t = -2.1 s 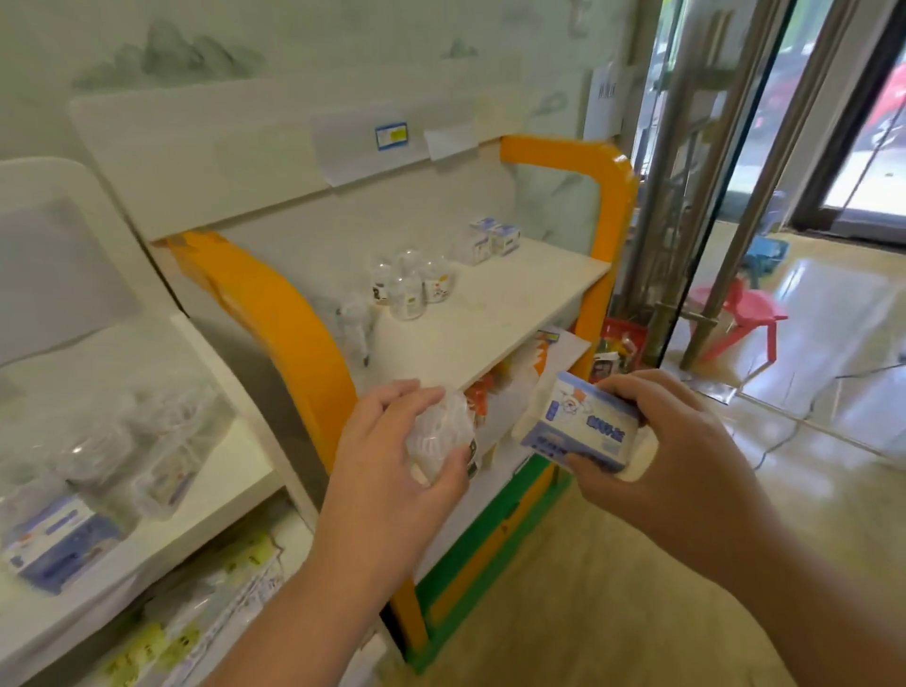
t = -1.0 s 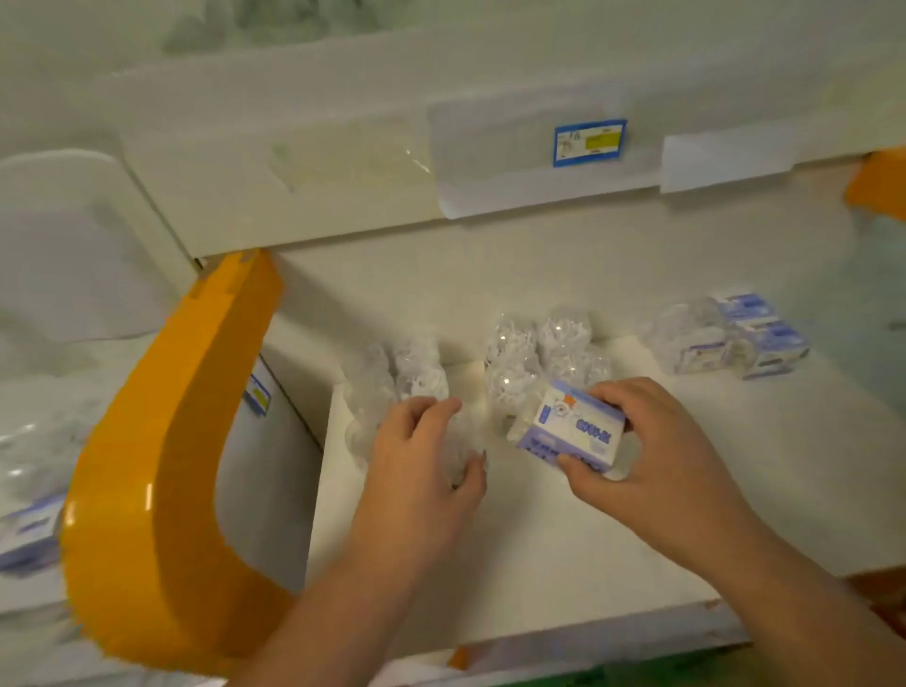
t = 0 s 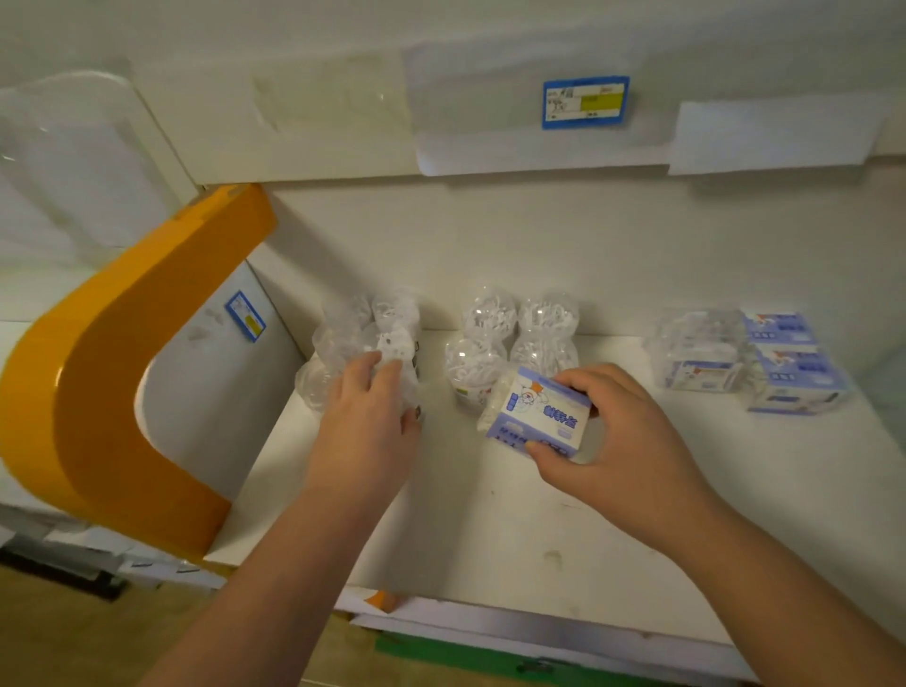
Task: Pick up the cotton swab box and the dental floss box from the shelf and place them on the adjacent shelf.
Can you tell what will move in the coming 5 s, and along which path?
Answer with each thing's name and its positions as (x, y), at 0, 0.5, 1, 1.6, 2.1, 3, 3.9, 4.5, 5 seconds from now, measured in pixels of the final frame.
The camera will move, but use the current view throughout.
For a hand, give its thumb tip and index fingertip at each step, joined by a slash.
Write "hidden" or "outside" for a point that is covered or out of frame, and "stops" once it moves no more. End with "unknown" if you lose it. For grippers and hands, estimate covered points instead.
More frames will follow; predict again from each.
blue and white dental floss box: (538, 414) (695, 430) (833, 464) (815, 423) stops
left hand: (410, 414)/(395, 368) (530, 424)/(526, 365) (694, 452)/(699, 396) (726, 441)/(737, 391) (670, 402)/(678, 343) outside outside outside (63, 335)/(79, 311)
right hand: (533, 449)/(546, 391) (682, 464)/(706, 409) (835, 490)/(847, 436) (836, 443)/(828, 397) (826, 388)/(847, 334) outside outside outside (17, 366)/(26, 330)

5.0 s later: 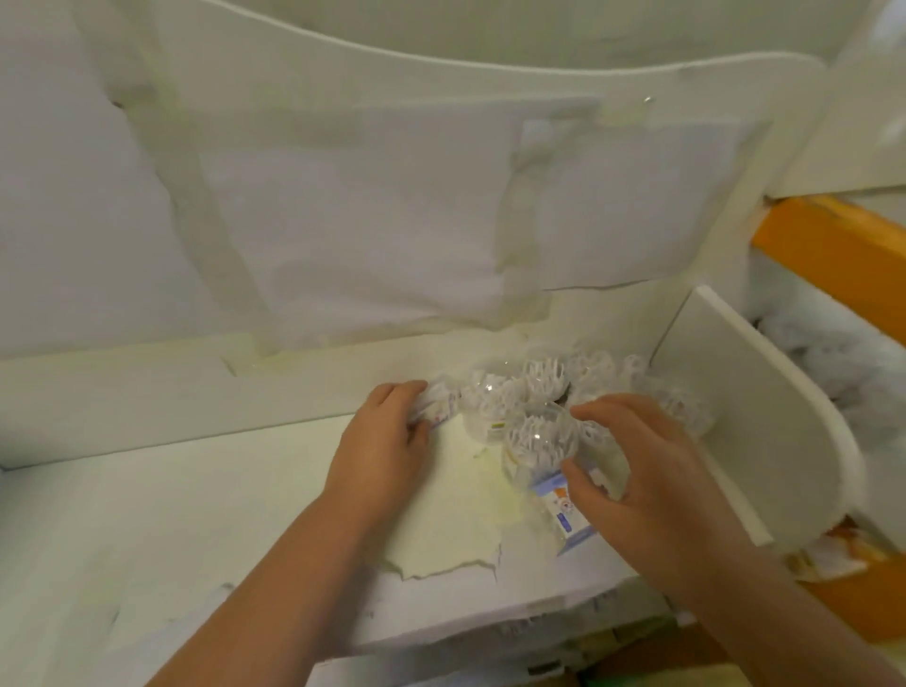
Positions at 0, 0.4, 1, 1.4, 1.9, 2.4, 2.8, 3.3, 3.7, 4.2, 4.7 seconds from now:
flat clear dental floss box: (436, 402) (405, 419) (389, 416) (517, 409) outside outside outside outside outside outside outside
round clear cotton swab jar: (542, 442) (529, 443) (528, 424) (677, 443) outside outside outside outside outside stops
left hand: (421, 426)/(422, 388) (394, 442)/(392, 396) (381, 439)/(380, 390) (500, 435)/(507, 373) outside outside outside outside outside outside outside
right hand: (569, 476)/(569, 420) (512, 460)/(529, 399) (501, 439)/(529, 380) (676, 475)/(738, 380) unknown

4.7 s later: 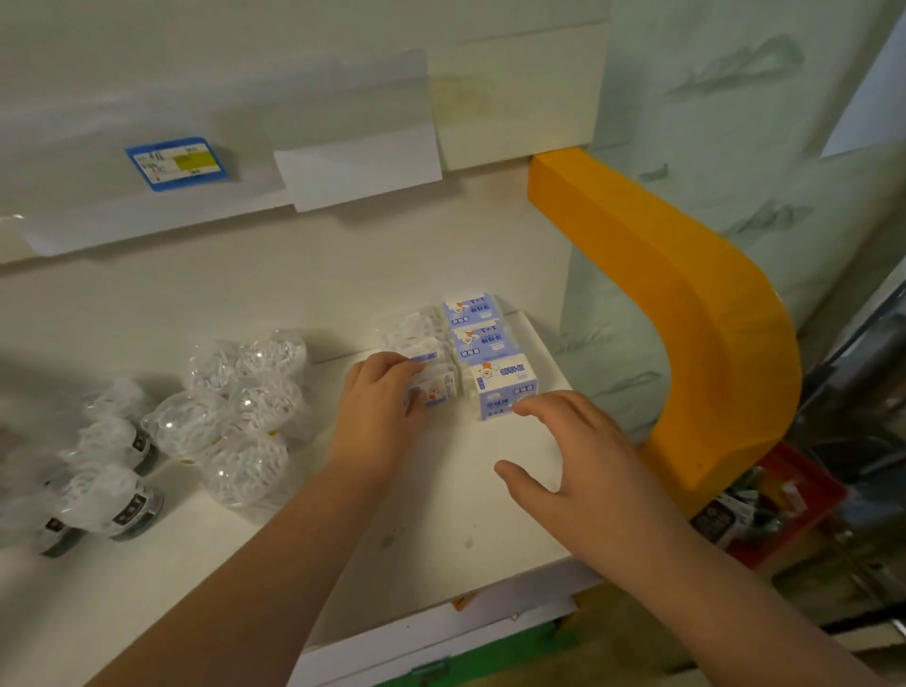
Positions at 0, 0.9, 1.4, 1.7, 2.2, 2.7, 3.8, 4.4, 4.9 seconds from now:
left hand: (411, 403)/(414, 372) (184, 490)/(144, 428) unknown
right hand: (499, 462)/(508, 402) (310, 459)/(310, 408) outside unknown

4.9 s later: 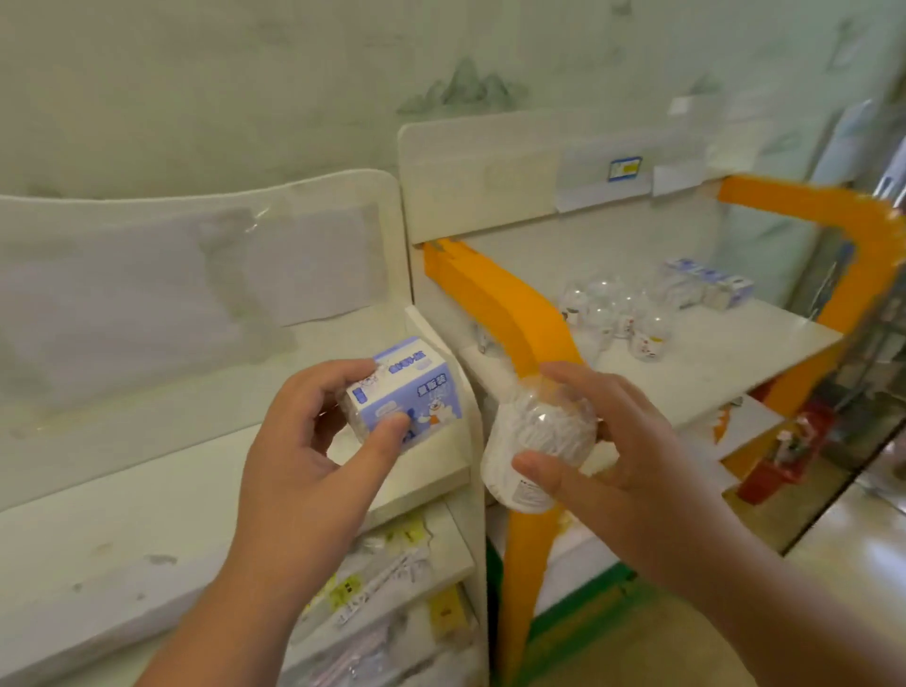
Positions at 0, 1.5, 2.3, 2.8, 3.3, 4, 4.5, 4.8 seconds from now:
blue and white dental floss box: (401, 394) (676, 298) (686, 268) (748, 235) (791, 284) (772, 288) (779, 285) (779, 285)
round clear cotton swab jar: (535, 445) (655, 333) (617, 341) stops
left hand: (399, 425)/(379, 375) (677, 314)/(659, 290) (682, 289)/(658, 270) (740, 256)/(725, 236) (789, 297)/(775, 282) (768, 307)/(751, 284) (736, 298)/(713, 268) (703, 314)/(674, 279)
right hand: (526, 478)/(540, 367) (653, 351)/(648, 308) (632, 356)/(610, 320) (744, 288)/(740, 265) (833, 295)/(830, 273) (821, 300)/(814, 277) (778, 285)/(766, 266) (735, 293)/(720, 270)

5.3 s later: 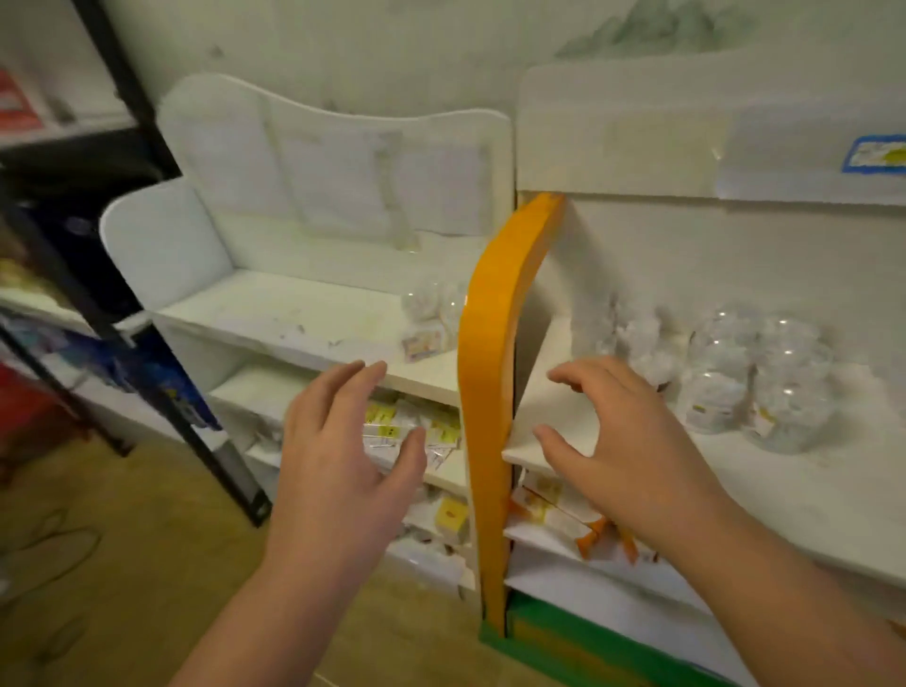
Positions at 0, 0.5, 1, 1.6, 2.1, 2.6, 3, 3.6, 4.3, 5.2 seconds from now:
round clear cotton swab jar: hidden (349, 296) (391, 297) (417, 297) (407, 297) (351, 272) (350, 268) (352, 270) (520, 494) (745, 432)
flat clear dental floss box: (426, 341) (426, 341) (426, 341) (426, 341) (426, 341) (409, 343) (399, 336) (373, 349) outside outside
left hand: (422, 427)/(384, 357) (280, 423)/(257, 364) (287, 310)/(277, 264) (408, 305)/(418, 278) (399, 307)/(412, 274) (349, 283)/(353, 246) (346, 280)/(350, 243) (346, 293)/(345, 236) (520, 566)/(541, 457) (761, 463)/(764, 393)
right hand: (537, 428)/(541, 375) (356, 412)/(369, 362) (346, 315)/(360, 280) (382, 318)/(397, 289) (402, 336)/(404, 305) (409, 340)/(405, 324) (397, 331)/(398, 321) (365, 344)/(385, 317) outside/(730, 666) outside

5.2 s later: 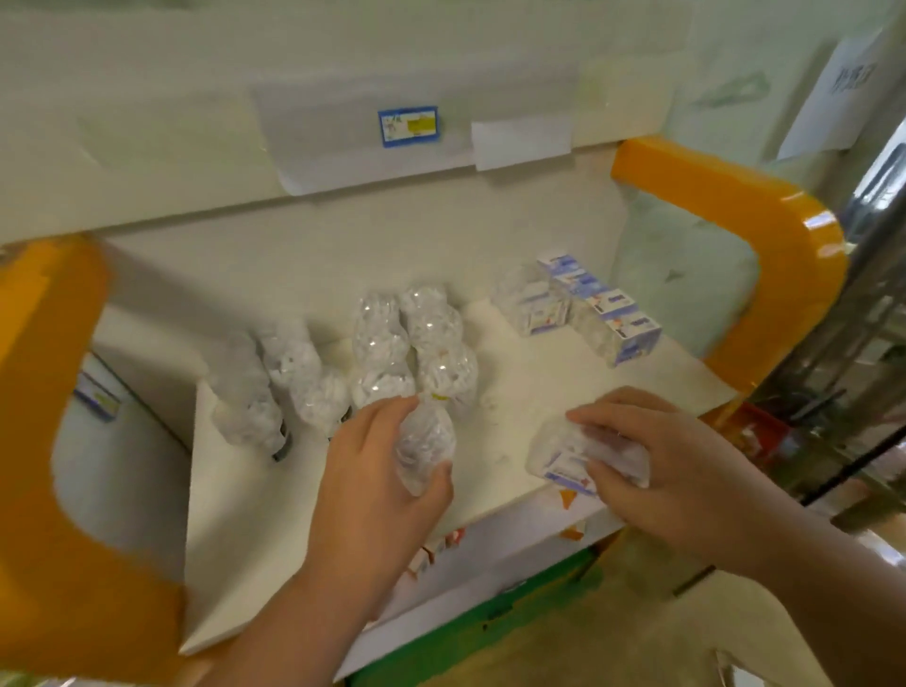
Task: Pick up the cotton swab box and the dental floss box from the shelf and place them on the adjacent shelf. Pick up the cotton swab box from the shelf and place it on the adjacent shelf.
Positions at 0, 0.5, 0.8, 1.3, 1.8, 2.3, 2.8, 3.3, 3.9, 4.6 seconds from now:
flat clear dental floss box: (583, 455) (523, 391) (537, 371) (590, 321) (560, 319) (569, 309) (606, 300) hidden hidden hidden
left hand: (445, 470)/(417, 400) (433, 461)/(396, 402) (445, 457)/(400, 393) (541, 365)/(507, 308) (570, 343)/(540, 293) (554, 339)/(524, 289) (385, 438)/(302, 379) unknown
right hand: (586, 466)/(561, 420) (526, 400)/(499, 376) (536, 381)/(514, 359) (591, 328)/(572, 312) (567, 325)/(552, 324) (563, 319)/(543, 309) (492, 332)/(474, 291) outside outside outside

